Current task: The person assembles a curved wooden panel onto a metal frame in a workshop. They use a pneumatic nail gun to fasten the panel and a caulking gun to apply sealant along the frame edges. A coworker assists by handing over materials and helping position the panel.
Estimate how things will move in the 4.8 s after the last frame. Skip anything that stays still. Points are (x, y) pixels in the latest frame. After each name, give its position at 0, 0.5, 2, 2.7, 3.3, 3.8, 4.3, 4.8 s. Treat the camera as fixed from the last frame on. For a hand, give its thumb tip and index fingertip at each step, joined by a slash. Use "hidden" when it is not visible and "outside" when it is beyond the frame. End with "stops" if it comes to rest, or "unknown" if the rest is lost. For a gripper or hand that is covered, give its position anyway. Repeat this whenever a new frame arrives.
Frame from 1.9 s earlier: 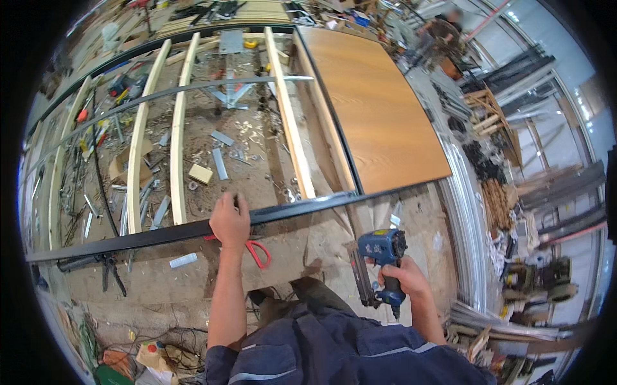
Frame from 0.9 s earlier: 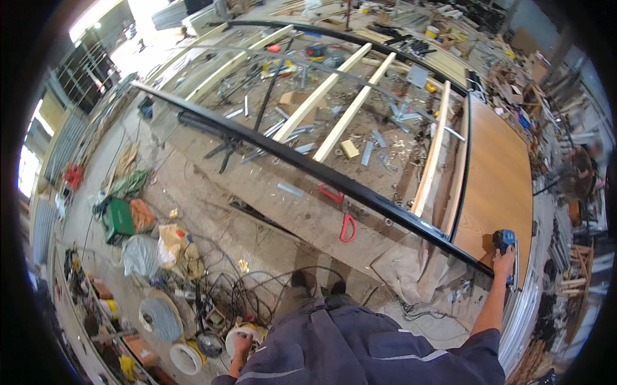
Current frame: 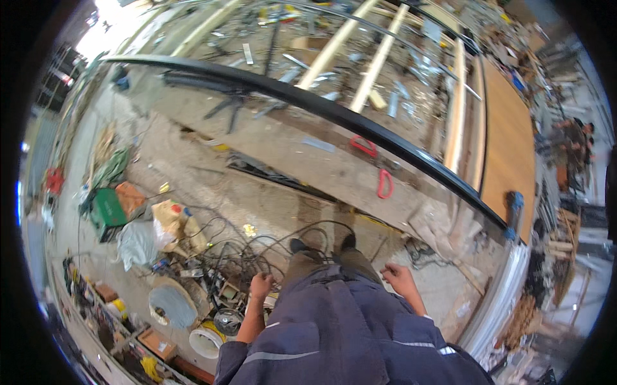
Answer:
black caulking gun: (212, 85) (212, 85) (208, 85) (198, 92) (164, 71) (153, 35) (137, 34) (132, 35)
left hand: (270, 276)/(269, 277) (260, 287)/(259, 285) (182, 109)/(189, 113) (197, 85)/(202, 93) (164, 65)/(178, 69) (145, 34)/(155, 34) (126, 38)/(132, 38) (119, 41)/(127, 40)
right hand: (385, 273)/(385, 266) (367, 236)/(365, 231) (241, 122)/(253, 124) (223, 139)/(228, 137) (197, 113)/(206, 105) (165, 50)/(171, 48) (132, 37)/(136, 39) (127, 36)/(130, 39)

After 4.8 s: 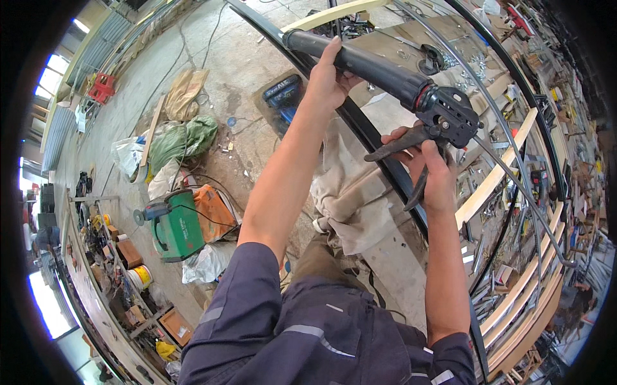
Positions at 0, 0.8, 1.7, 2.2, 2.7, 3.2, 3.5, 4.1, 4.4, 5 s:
black caulking gun: (390, 77) (442, 150) (481, 382) outside (500, 375) outside outside outside outside outside
left hand: (337, 40)/(350, 52) (385, 96)/(401, 115) (484, 358)/(480, 360) (486, 378)/(481, 380) (499, 356)/(492, 362) outside outside (491, 382)/outside (496, 379)/(487, 384) (498, 363)/(490, 369)
right hand: (430, 139)/(411, 124) (484, 245)/(470, 221) outside outside outside unknown

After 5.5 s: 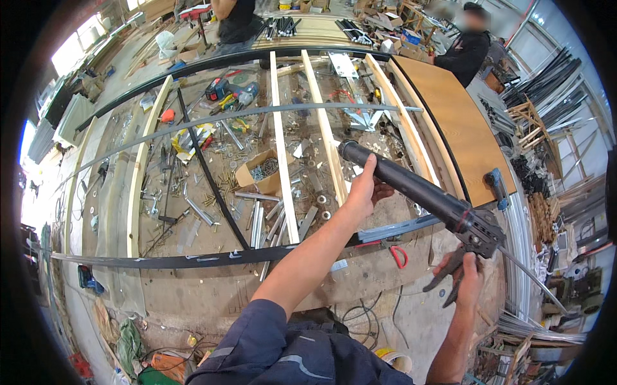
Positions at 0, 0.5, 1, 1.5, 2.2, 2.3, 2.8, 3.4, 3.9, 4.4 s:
black caulking gun: (422, 193) (396, 179) (353, 179) (363, 227) (402, 290) (404, 291) (217, 229) (160, 230) (165, 169) (168, 140)
left hand: (371, 156)/(385, 173) (362, 141)/(370, 156) (319, 143)/(330, 156) (329, 191)/(342, 203) (362, 268)/(383, 270) (365, 270)/(385, 276) (179, 223)/(204, 222) (143, 232)/(160, 232) (147, 169)/(163, 174) (154, 140)/(167, 145)
right hand: (472, 250)/(458, 246) (426, 251)/(413, 240) (390, 238)/(373, 235) (409, 301)/(399, 289) (470, 352)/(461, 335) (473, 351)/(462, 331) (344, 306)/(327, 276) (185, 247)/(218, 241) (189, 178)/(207, 188) (185, 157)/(193, 159)

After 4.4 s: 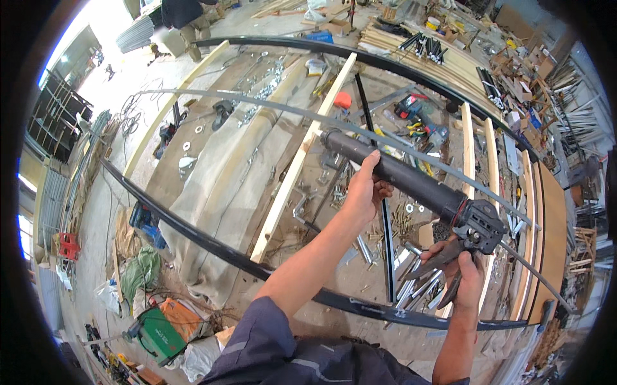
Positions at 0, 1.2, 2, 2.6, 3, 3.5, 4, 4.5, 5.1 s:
black caulking gun: (416, 185) (413, 119) (408, 80) (388, 55) (361, 33) (349, 39) (369, 50) (428, 54) (492, 111)
left hand: (374, 154)/(384, 170) (379, 210)/(379, 205) (258, 305)/(247, 295) (265, 294)/(243, 283) (271, 303)/(249, 292) (275, 318)/(261, 310) (273, 319)/(259, 310) (266, 300)/(248, 288) (251, 288)/(235, 278)
right hand: (468, 253)/(450, 240) (455, 162)/(442, 166) (444, 103)/(432, 110) (427, 66)/(411, 73) (364, 34)/(352, 38) (353, 30)/(340, 40) (371, 35)/(362, 46) (441, 59)/(435, 68) (512, 126)/(505, 131)

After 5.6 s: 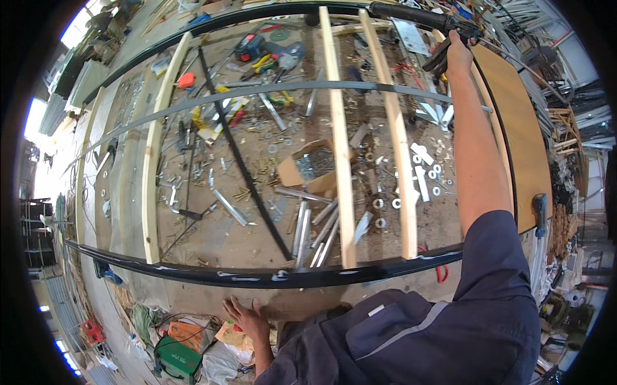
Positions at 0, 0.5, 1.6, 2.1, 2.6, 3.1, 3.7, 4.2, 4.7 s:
black caulking gun: (424, 18) (483, 44) (485, 61) (444, 36) (451, 52) (470, 101) (428, 66) (407, 44) (421, 66)
right hand: (450, 31)/(444, 38) (493, 59)/(487, 62) (510, 91)/(498, 90) (474, 63)/(462, 65) (487, 84)/(477, 91) (511, 158)/(500, 159) (476, 111)/(457, 110) (449, 78)/(433, 82) (464, 108)/(450, 117)

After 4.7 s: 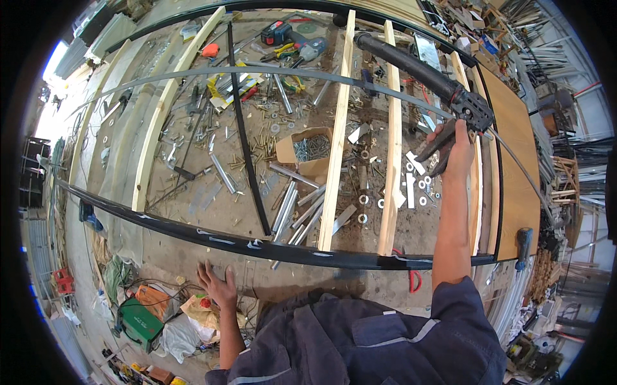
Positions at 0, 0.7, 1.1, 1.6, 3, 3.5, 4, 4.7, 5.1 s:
black caulking gun: (426, 75) (428, 122) (413, 118) (335, 166) hidden hidden hidden hidden hidden
left hand: (228, 271)/(206, 261) (231, 266)/(208, 259) (232, 264)/(211, 253) (201, 307)/(199, 302) (151, 313)/(153, 313) (125, 299)/(129, 302) (77, 263)/(82, 264) (44, 218)/(47, 210) unknown
right hand: (460, 120)/(445, 126) (470, 192)/(456, 183) (465, 177)/(456, 168) (416, 295)/(413, 256) (126, 232)/(132, 231) (80, 244)/(84, 242) (63, 218)/(66, 219) (41, 134)/(45, 129) (52, 117)/(53, 117)

